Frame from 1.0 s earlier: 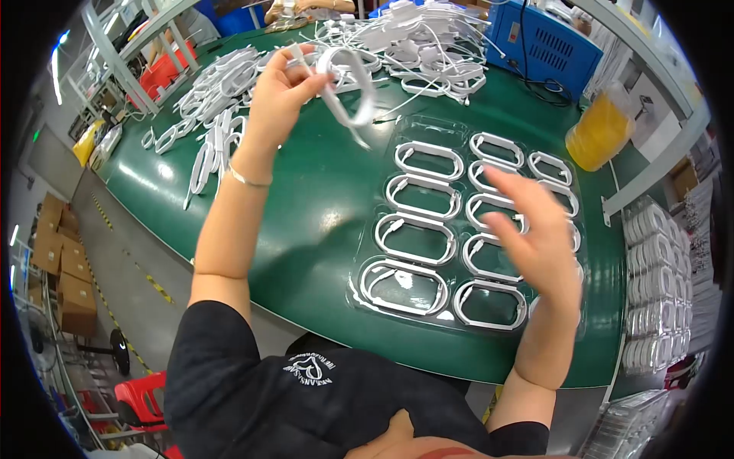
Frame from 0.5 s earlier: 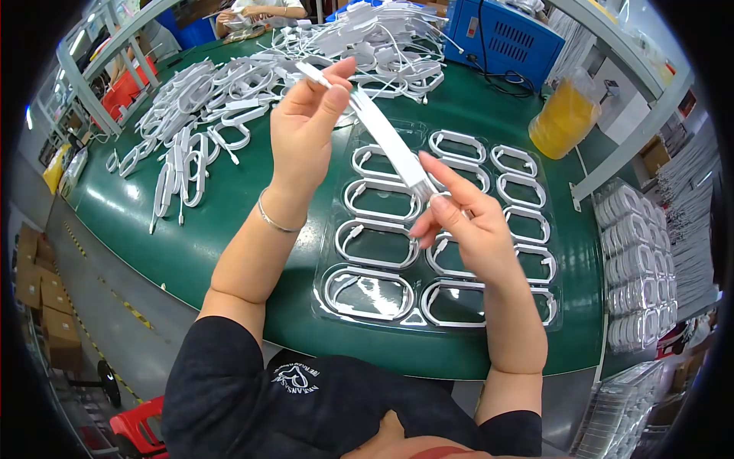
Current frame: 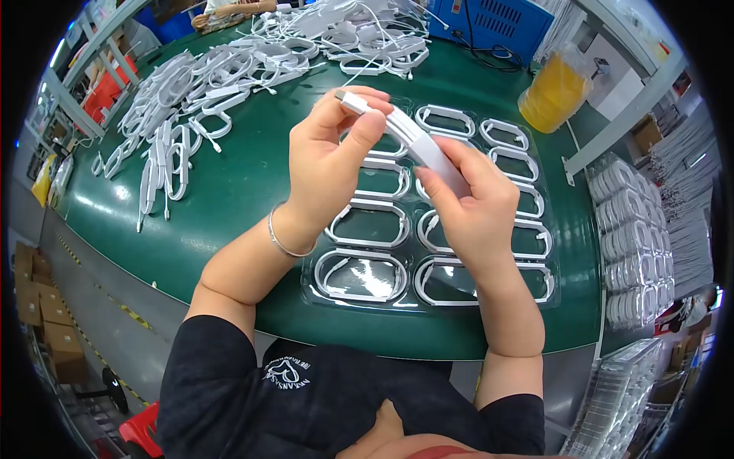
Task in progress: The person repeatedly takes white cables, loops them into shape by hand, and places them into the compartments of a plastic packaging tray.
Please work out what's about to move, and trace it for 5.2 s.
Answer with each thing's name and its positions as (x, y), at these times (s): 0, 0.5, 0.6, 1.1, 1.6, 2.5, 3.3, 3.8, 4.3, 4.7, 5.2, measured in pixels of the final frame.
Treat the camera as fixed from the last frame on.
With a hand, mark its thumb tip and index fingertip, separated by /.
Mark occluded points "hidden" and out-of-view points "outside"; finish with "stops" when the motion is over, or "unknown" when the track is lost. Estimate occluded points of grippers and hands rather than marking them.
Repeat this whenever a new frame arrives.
coiled white cable: (415, 140) (426, 139) (428, 143) (423, 147) (423, 127) (373, 100) (373, 112) stops
left hand: (384, 121)/(387, 110) (379, 123)/(419, 129) (379, 133)/(419, 144) (378, 113)/(402, 118) (377, 109)/(386, 105) (351, 93)/(355, 83) (349, 108)/(365, 92) (356, 103)/(364, 94) (333, 87)/(337, 86) (319, 106)/(323, 102) (150, 141)/(228, 48)
right hand: (421, 175)/(437, 139) (419, 186)/(424, 167) (422, 191)/(423, 172) (432, 187)/(417, 168) (490, 127)/(487, 114) (396, 96)/(404, 94) (398, 113)/(398, 107) (393, 117)/(400, 98) (452, 396)/(456, 394) (496, 454)/(512, 446) unknown

